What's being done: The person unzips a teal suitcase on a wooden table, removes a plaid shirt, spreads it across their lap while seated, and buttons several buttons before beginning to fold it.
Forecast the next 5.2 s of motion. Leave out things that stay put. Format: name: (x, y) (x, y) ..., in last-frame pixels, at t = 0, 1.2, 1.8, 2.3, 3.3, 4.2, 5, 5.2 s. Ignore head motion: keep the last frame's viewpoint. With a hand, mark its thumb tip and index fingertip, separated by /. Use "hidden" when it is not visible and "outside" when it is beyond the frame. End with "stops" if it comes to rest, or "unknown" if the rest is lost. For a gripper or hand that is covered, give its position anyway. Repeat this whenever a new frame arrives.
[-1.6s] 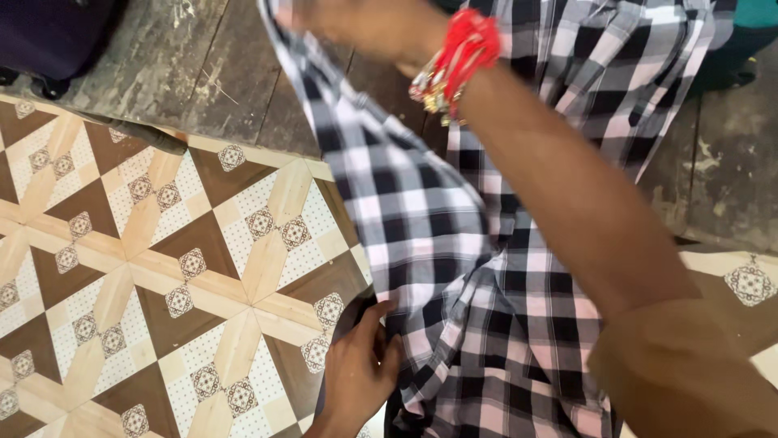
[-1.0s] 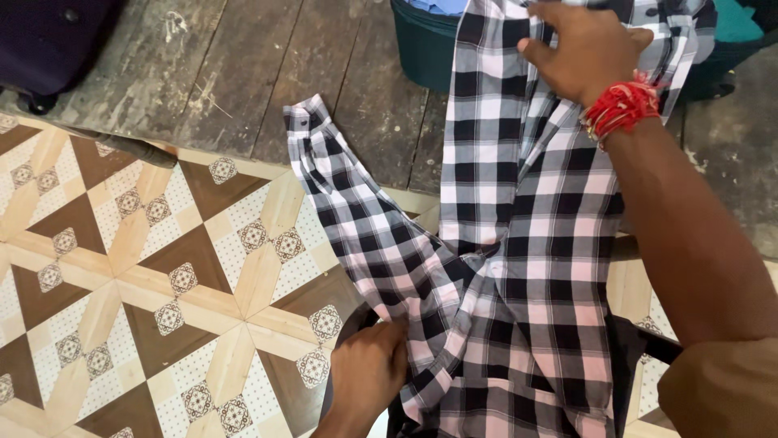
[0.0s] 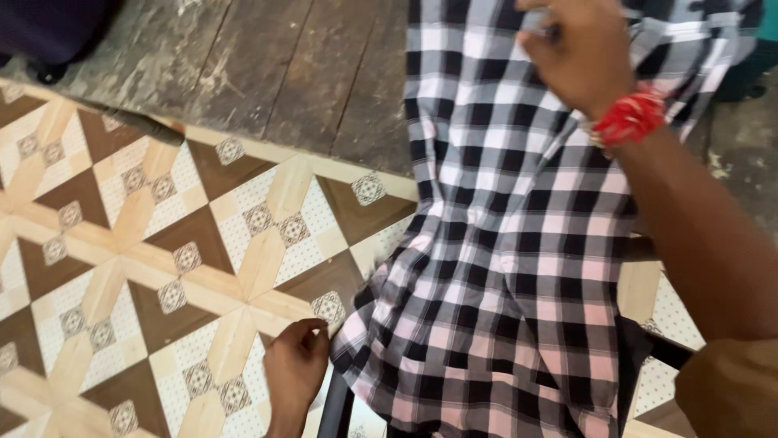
black and white plaid shirt: (517, 213) (506, 223) (508, 218) (563, 225) (560, 248) (582, 181) (597, 353) (592, 218)
left hand: (326, 329)/(325, 322) outside/(616, 430) outside/(616, 430) outside (412, 375)/(426, 367) (410, 190)/(391, 206) (359, 262)/(382, 240) (390, 57)/(378, 55)

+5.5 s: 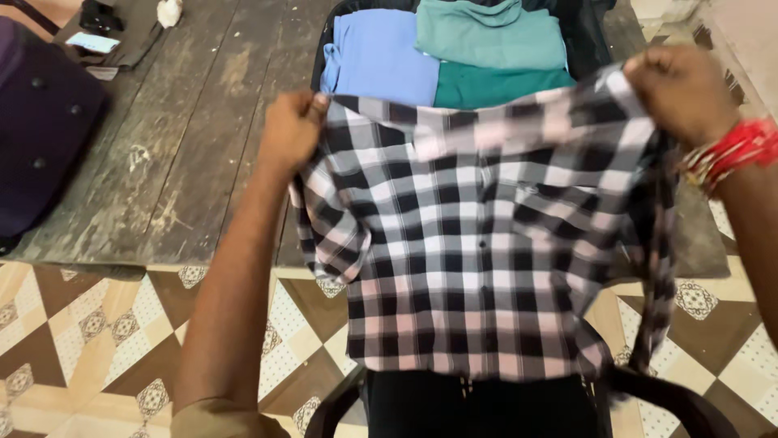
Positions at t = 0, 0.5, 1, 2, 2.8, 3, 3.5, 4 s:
black and white plaid shirt: (483, 243) (478, 209) (476, 212) (476, 220) (476, 248) (474, 251) stops
left hand: (321, 97)/(313, 108) (352, 85)/(332, 76) (380, 334)/(358, 309) (372, 336)/(367, 326) (351, 361)/(328, 325) (347, 384)/(337, 333) (334, 389)/(334, 357) (404, 391)/(392, 337)
right hand: (630, 66)/(636, 84) (577, 61)/(586, 49) (582, 324)/(598, 314) (590, 315)/(609, 325) (622, 378)/(642, 345) (623, 382)/(633, 345) (635, 391)/(646, 365) (549, 372)/(551, 321)

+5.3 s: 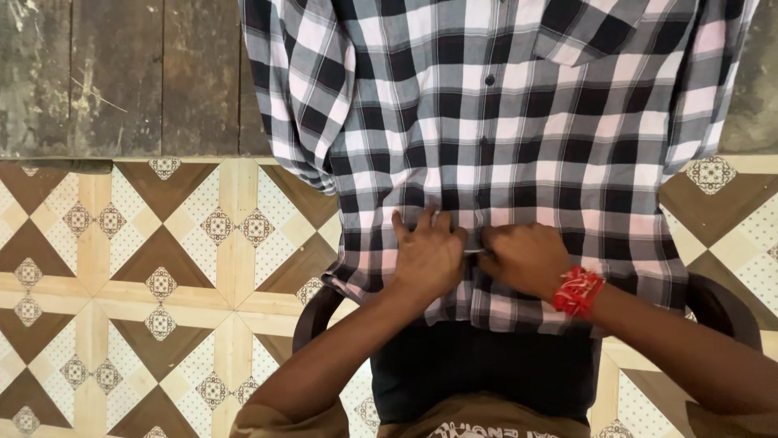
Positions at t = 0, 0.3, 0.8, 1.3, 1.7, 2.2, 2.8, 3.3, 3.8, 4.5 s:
left hand: (458, 255)/(454, 240) (454, 259)/(453, 247) (474, 258)/(462, 247) (474, 249)/(471, 246) (475, 250)/(468, 250) (475, 249)/(468, 249) (472, 244)/(466, 246) (481, 249)/(477, 249) (481, 248)/(473, 248) (479, 248)/(481, 243)
right hand: (479, 257)/(498, 246) (494, 239)/(494, 241) (487, 258)/(495, 255) (492, 238)/(488, 244) (494, 239)/(493, 245) (494, 239)/(495, 247) (494, 242)/(494, 247) (500, 240)/(499, 244) (494, 243)/(497, 247) (487, 243)/(491, 238)

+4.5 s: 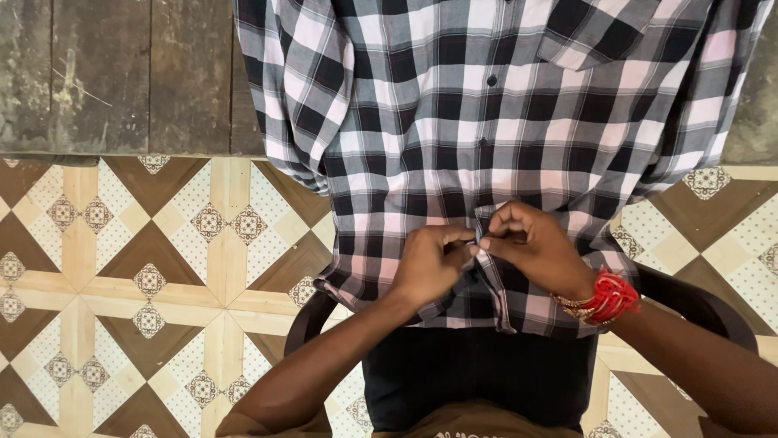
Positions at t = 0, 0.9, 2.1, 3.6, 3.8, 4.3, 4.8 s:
black and white plaid shirt: (486, 122) (485, 126) (490, 141) (497, 144) (500, 146) (498, 147) (492, 149)
left hand: (476, 249)/(478, 244) (459, 260)/(475, 246) (476, 240)/(470, 239) (472, 256)/(471, 244) (475, 261)/(477, 252) (498, 213)/(482, 206) (482, 204)/(479, 210)
right hand: (484, 244)/(489, 238) (507, 248)/(495, 233) (489, 242)/(497, 244) (501, 227)/(527, 217) (492, 220)/(526, 196) (499, 207)/(502, 200) (501, 208)/(499, 209)

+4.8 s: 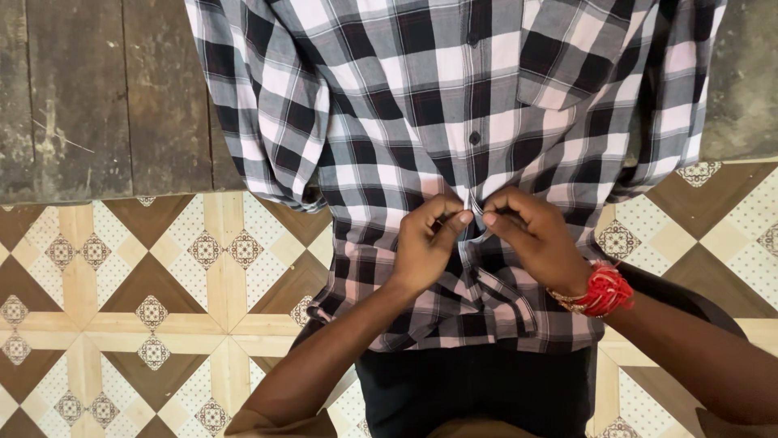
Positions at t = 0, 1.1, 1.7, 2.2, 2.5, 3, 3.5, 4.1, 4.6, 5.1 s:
black and white plaid shirt: (474, 161) (476, 164) (472, 166) (475, 167) (473, 163) (470, 128) (480, 145) (481, 142) stops
left hand: (468, 215)/(465, 221) (471, 216)/(472, 217) (473, 221)/(472, 219) (473, 222)/(473, 218) (470, 220)/(470, 219) (449, 215)/(448, 215) (483, 238)/(469, 235) (473, 169)/(470, 185) (472, 182)/(471, 190) (474, 189)/(469, 206)
right hand: (486, 219)/(485, 219) (486, 222)/(480, 216) (488, 220)/(478, 213) (485, 220)/(482, 220) (488, 216)/(481, 215) (520, 199)/(514, 201) (480, 169)/(493, 151) (492, 179)/(493, 175) (488, 176)/(482, 171) (488, 175)/(485, 185)

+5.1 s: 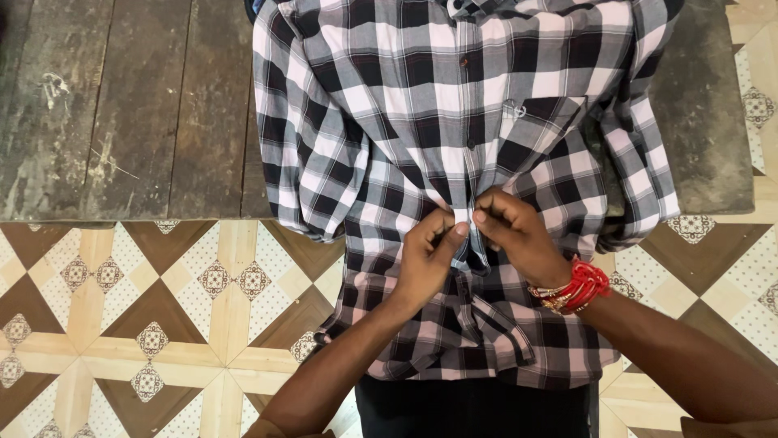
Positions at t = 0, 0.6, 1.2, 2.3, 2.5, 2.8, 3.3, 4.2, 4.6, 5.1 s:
black and white plaid shirt: (467, 186) (469, 184) (470, 186) (469, 187) (470, 187) (468, 187) (467, 192) (462, 223) stops
left hand: (464, 225)/(459, 239) (454, 220)/(461, 227) (461, 224)/(462, 229) (466, 226)/(453, 240) (460, 224)/(459, 234) (456, 222)/(465, 226) (467, 237)/(468, 247) (465, 237)/(453, 243) (451, 228)/(444, 245) (455, 233)/(457, 235)
right hand: (475, 214)/(474, 223) (477, 216)/(473, 224) (480, 216)/(474, 225) (476, 223)/(477, 230) (476, 221)/(478, 229) (478, 218)/(479, 227) (477, 221)/(491, 199) (464, 230)/(469, 223) (468, 228)/(468, 229) (471, 230)/(465, 235)

